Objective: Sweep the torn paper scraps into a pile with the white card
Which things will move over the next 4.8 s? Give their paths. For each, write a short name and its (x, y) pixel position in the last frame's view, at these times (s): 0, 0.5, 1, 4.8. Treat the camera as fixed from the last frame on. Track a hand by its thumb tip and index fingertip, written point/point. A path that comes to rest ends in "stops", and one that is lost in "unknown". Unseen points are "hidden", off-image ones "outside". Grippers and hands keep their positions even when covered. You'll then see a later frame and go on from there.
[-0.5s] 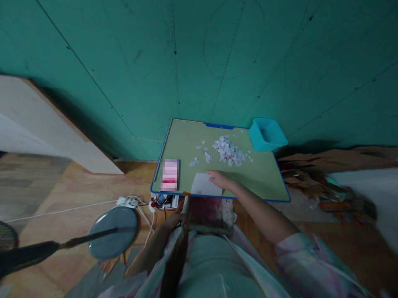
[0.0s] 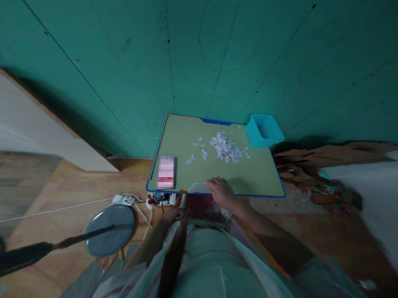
white card: (201, 188) (206, 180) (203, 184) (218, 160)
left hand: (181, 215)/(185, 196) (180, 214)/(181, 197) (181, 217)/(182, 197) (185, 219)/(185, 204)
right hand: (209, 186)/(204, 185) (218, 183)/(212, 181) (210, 177)/(205, 173) (224, 155)/(223, 156)

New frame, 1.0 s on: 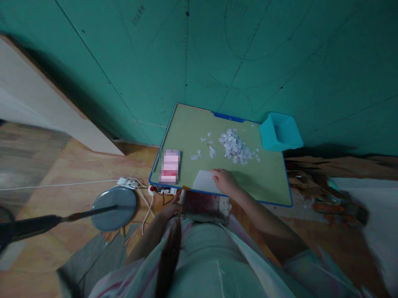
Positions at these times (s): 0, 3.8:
white card: (206, 182) (225, 159)
right hand: (215, 176)/(210, 171) (233, 155)/(232, 156)

